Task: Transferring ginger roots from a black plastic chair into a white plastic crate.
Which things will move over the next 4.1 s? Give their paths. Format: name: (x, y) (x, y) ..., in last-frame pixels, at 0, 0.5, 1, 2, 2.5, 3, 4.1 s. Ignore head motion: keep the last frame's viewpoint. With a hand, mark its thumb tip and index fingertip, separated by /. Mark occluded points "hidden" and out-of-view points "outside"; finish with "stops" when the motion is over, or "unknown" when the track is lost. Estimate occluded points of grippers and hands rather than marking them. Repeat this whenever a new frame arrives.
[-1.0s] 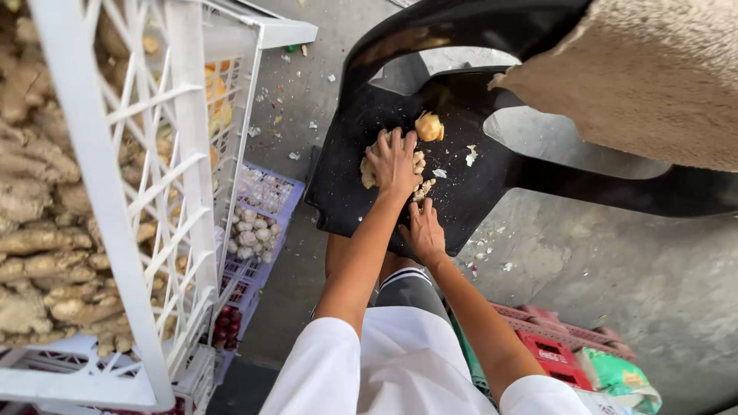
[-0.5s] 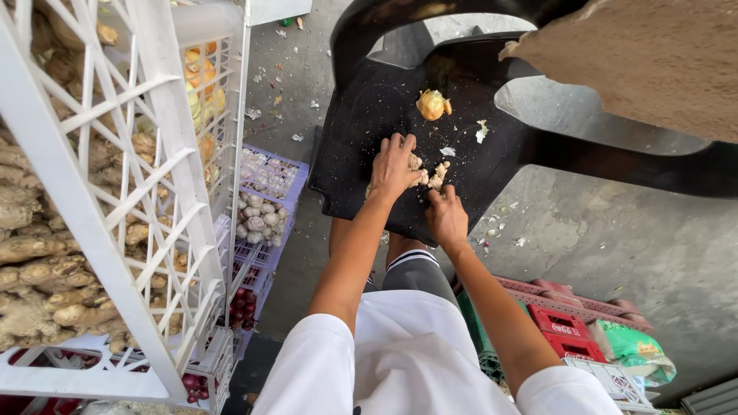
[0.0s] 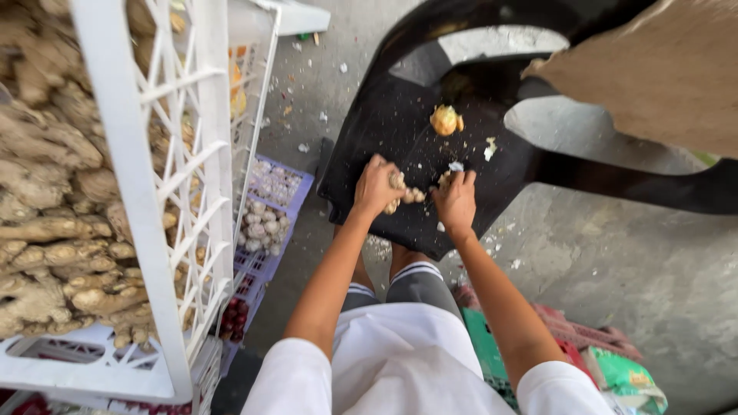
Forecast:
large bunch of ginger roots: (397, 191) (393, 247) (79, 355) hidden hidden hidden hidden
small bunch of ginger roots: (445, 180) (443, 187) (377, 199) hidden hidden hidden hidden
beige towel: (652, 76) (652, 76) (652, 76) (652, 76) outside hidden outside
left hand: (402, 194)/(397, 178) (416, 220)/(405, 209) outside outside outside outside outside
right hand: (437, 191)/(450, 181) (438, 201)/(454, 187) (339, 216)/(357, 145) (622, 220)/(638, 189) outside unknown

